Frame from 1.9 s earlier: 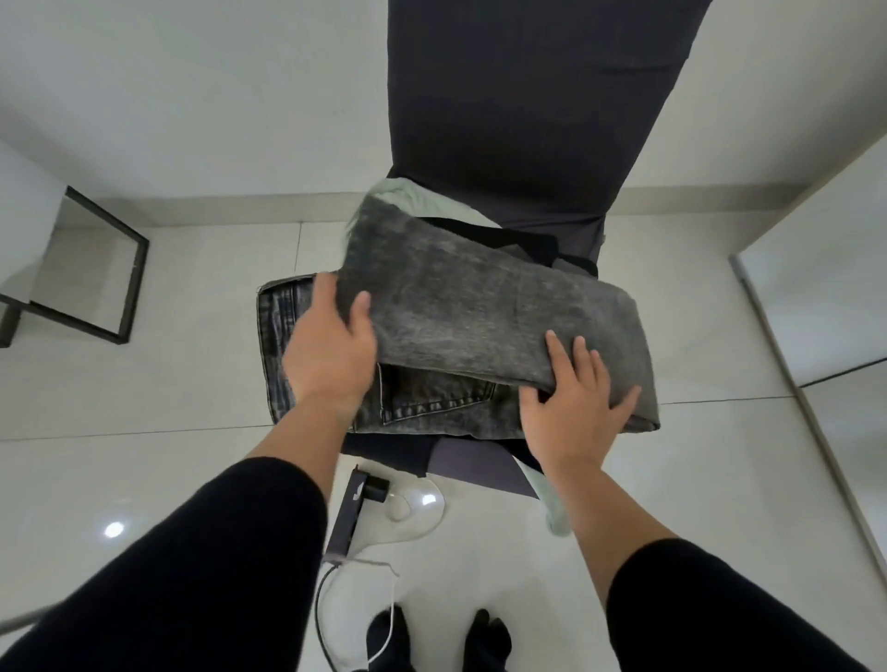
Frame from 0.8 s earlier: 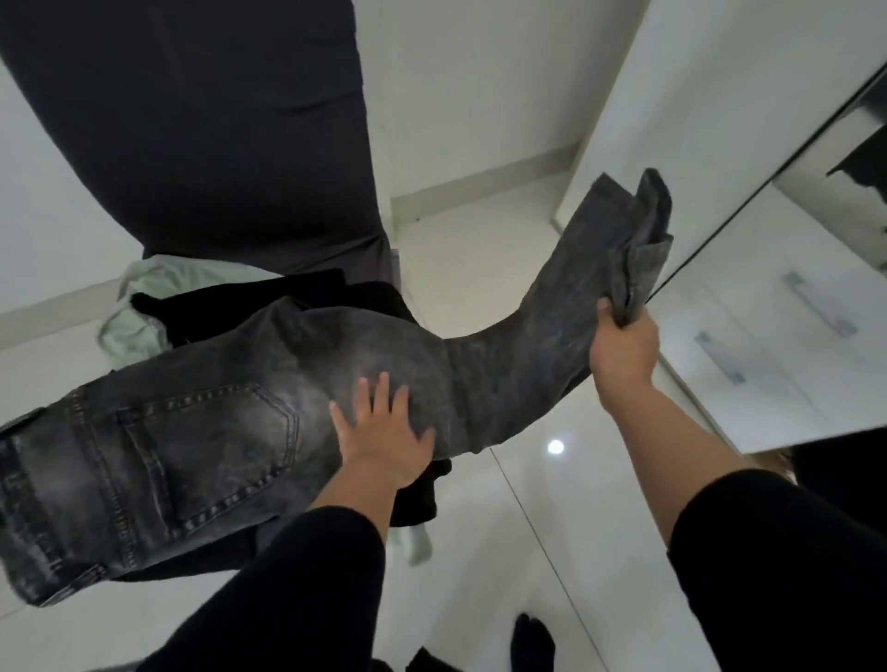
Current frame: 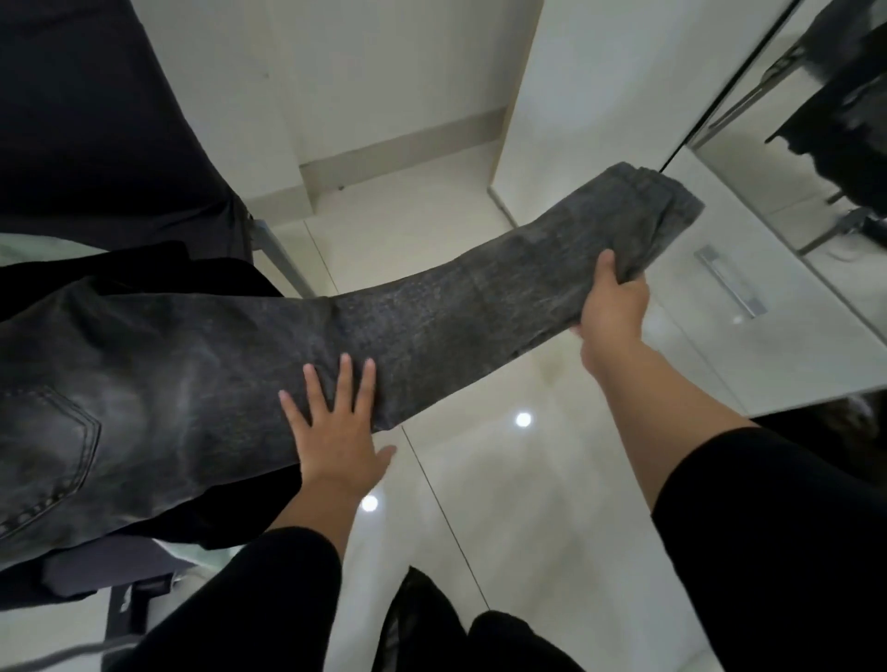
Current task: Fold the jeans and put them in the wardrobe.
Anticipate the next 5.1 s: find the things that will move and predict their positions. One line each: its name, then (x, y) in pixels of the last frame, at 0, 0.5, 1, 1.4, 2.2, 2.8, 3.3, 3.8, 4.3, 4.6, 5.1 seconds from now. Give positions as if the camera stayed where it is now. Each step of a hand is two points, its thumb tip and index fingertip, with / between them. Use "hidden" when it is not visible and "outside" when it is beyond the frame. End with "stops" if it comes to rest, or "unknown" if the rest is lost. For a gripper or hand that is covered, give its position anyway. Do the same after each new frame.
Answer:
dark grey jeans: (284, 374) (160, 385) outside outside outside outside outside outside outside outside outside
left hand: (404, 436)/(356, 358) (344, 366)/(344, 341) outside outside outside (83, 453)/(75, 406) outside outside outside outside outside
right hand: (603, 251)/(602, 250) (332, 181)/(339, 184) outside outside (175, 474)/(151, 396) (101, 375)/(113, 379) outside outside outside outside/(35, 427) outside

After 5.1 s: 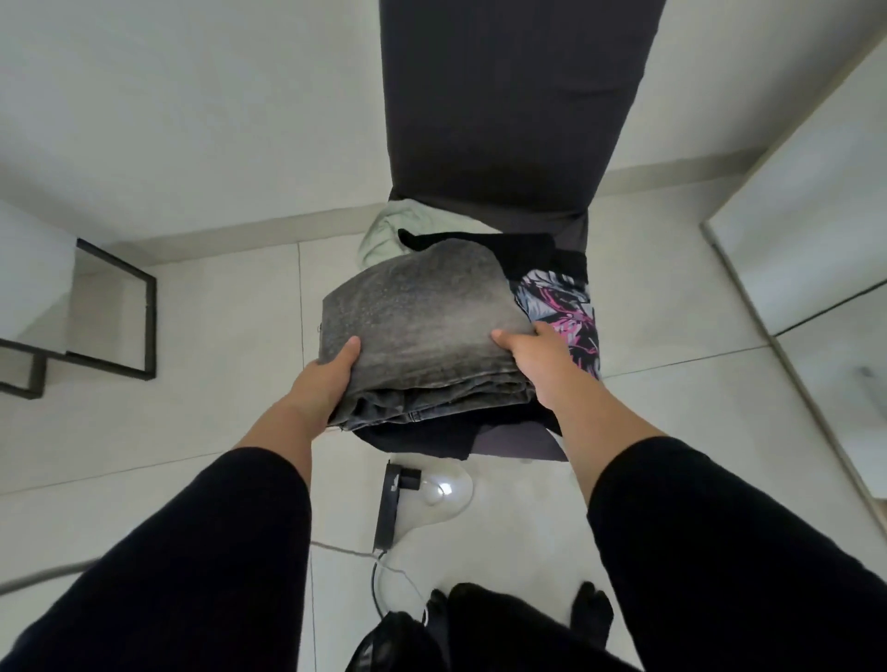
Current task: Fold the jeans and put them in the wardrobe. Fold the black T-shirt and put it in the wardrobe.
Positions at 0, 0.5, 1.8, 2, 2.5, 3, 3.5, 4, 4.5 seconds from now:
dark grey jeans: (427, 333) (815, 302) outside outside outside outside outside outside outside
left hand: (367, 328)/(352, 366) (688, 257)/(612, 302) outside outside outside outside outside outside outside
right hand: (492, 331)/(505, 329) outside/(886, 351) outside outside outside outside outside outside outside

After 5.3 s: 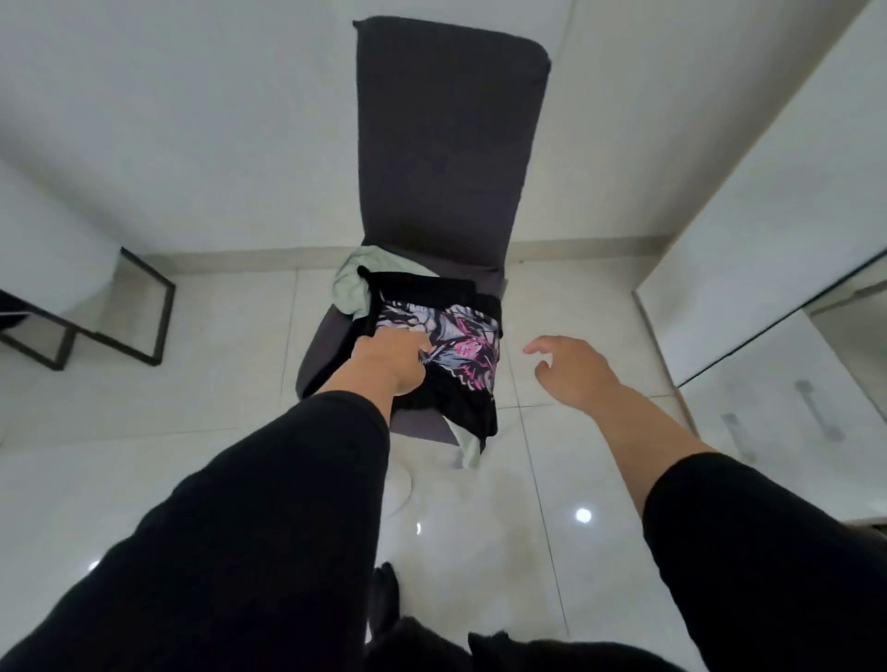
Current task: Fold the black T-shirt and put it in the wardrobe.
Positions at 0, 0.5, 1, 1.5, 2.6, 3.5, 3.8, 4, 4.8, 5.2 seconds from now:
black T-shirt with cat print: (437, 344) (437, 344) (424, 363) (420, 354) (410, 341) (409, 340) (411, 331) (409, 325) (414, 334) (411, 339)
left hand: (414, 360)/(431, 343) (330, 390)/(340, 376) (365, 348)/(352, 329) (336, 318)/(333, 324) (388, 416)/(382, 396) (297, 408)/(297, 390) (263, 395)/(272, 384) (271, 349)/(276, 330) (301, 330)/(306, 347) (288, 338)/(288, 353)
right hand: (545, 362)/(522, 348) (409, 379)/(394, 371) (393, 317)/(384, 311) (391, 274)/(393, 267) (415, 402)/(417, 393) (340, 397)/(329, 381) (353, 378)/(337, 373) (348, 351)/(344, 347) (390, 302)/(389, 307) (388, 299)/(398, 299)

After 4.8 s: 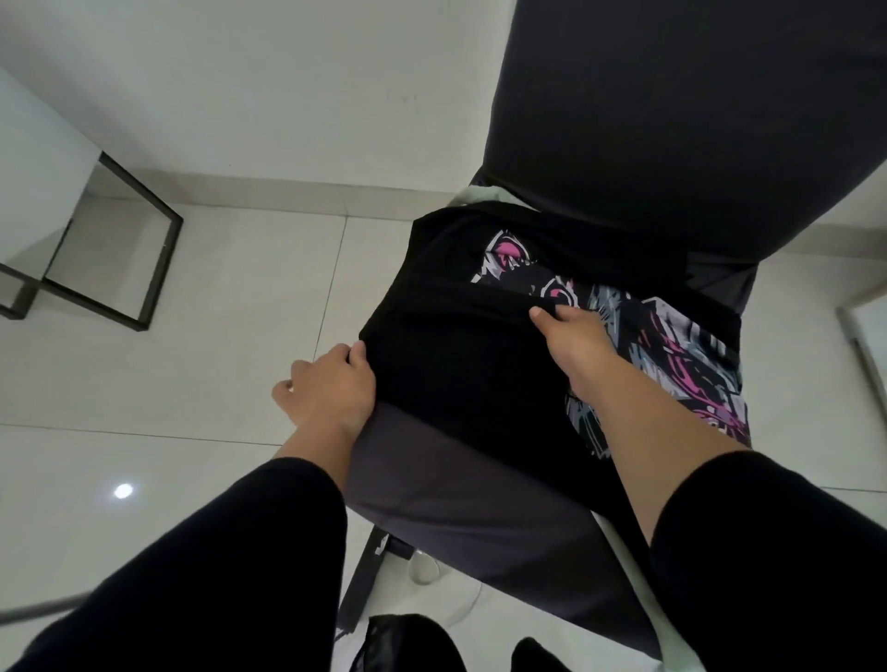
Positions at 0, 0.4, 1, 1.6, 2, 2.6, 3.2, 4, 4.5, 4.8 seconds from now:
black T-shirt with cat print: (547, 360) (537, 369) (552, 364) (552, 368) (557, 359) (574, 363) (620, 372) (608, 347) (568, 339) (556, 334)
left hand: (351, 343)/(356, 372) (323, 354)/(321, 382) (456, 280)/(429, 255) (450, 297)/(439, 267) (403, 308)/(428, 306) (583, 479)/(604, 461) (680, 464)/(653, 443) (621, 388)/(624, 371) (415, 328)/(396, 321) (409, 297)/(396, 294)
right hand: (536, 307)/(528, 314) (532, 299)/(544, 298) (542, 305)/(550, 321) (556, 325)/(557, 307) (542, 360)/(524, 348) (648, 549)/(651, 520) outside/(878, 599) (734, 437)/(721, 408) (573, 352)/(563, 363) (506, 329)/(516, 344)

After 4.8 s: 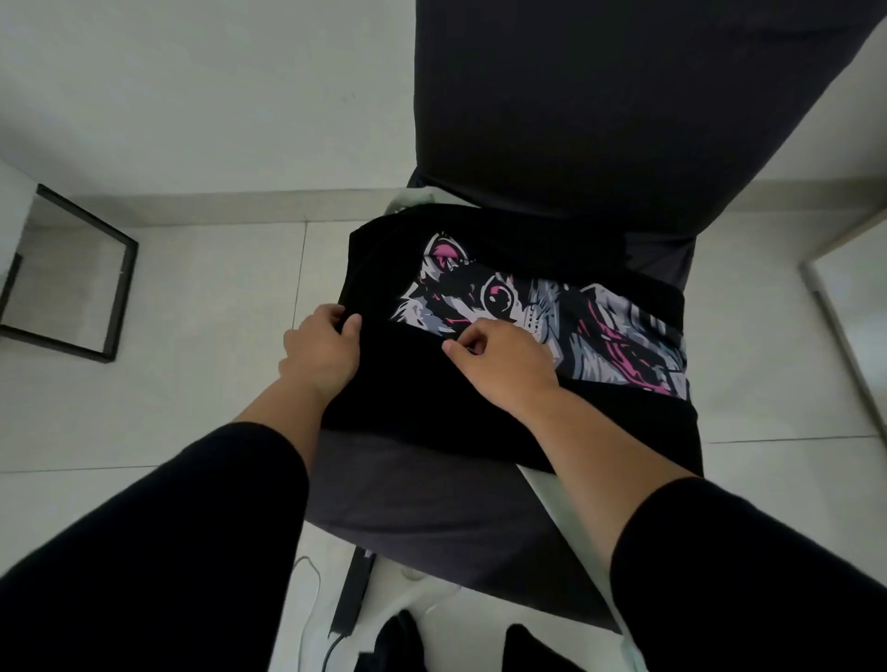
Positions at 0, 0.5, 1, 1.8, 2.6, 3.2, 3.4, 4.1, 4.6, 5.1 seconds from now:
black T-shirt with cat print: (499, 333) (480, 340) (497, 353) (487, 358) (506, 344) (511, 334) (509, 325) (489, 317) (490, 354) (483, 355)
left hand: (350, 311)/(340, 308) (331, 258)/(332, 265) (315, 363)/(338, 399) (287, 347)/(299, 324) (476, 217)/(467, 188) (486, 190)/(457, 201) (453, 174)/(439, 147) (373, 145)/(382, 127) (427, 272)/(386, 261) (359, 281)/(356, 316)
right hand: (445, 335)/(458, 347) (454, 274)/(452, 273) (379, 357)/(394, 303) (382, 359)/(387, 310) (565, 246)/(588, 199) (582, 220)/(595, 199) (585, 203)/(602, 185) (516, 150)/(523, 132) (483, 265)/(492, 274) (481, 271)/(488, 308)

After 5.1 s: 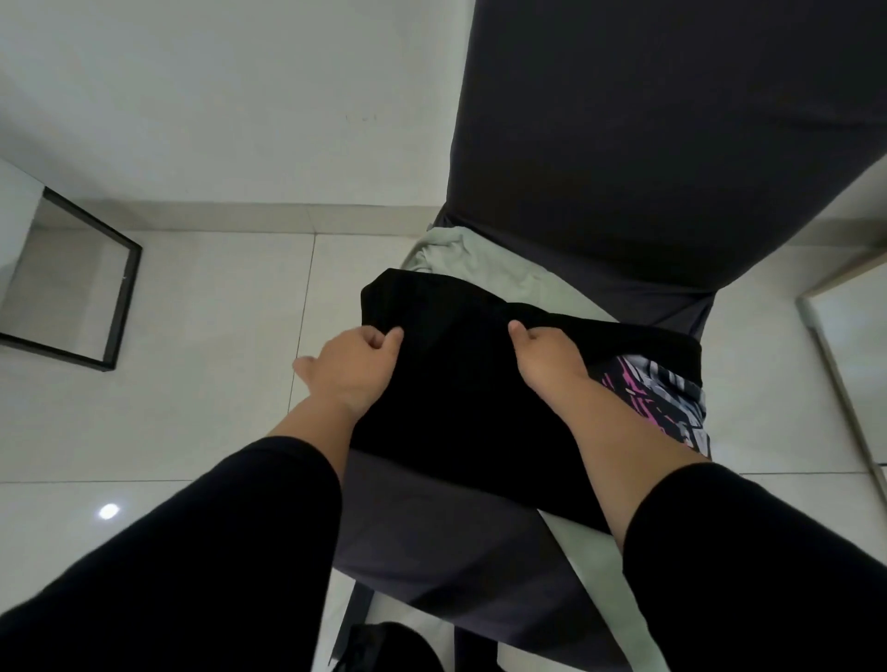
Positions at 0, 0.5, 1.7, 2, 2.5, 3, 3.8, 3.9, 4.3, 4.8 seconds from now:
black T-shirt with cat print: (513, 405) (515, 401) (521, 407) (515, 394) (568, 411) (594, 403) (594, 414) (584, 403) (529, 393) (531, 391)
left hand: (392, 325)/(387, 359) (377, 291)/(389, 336) (589, 363)/(583, 340) (614, 331)/(617, 314) (684, 323)/(657, 302) (649, 300)/(677, 267) (688, 341)/(721, 321) (671, 365)/(712, 348) (611, 397)/(652, 383) (490, 366)/(495, 331)
right hand: (513, 319)/(520, 358) (458, 322)/(460, 288) (650, 374)/(637, 343) (674, 368)/(663, 326) (668, 359)/(697, 351) (846, 377)/(841, 344) (823, 417)/(813, 367) (820, 446)/(806, 395) (716, 468)/(712, 427) (556, 388)/(547, 343)

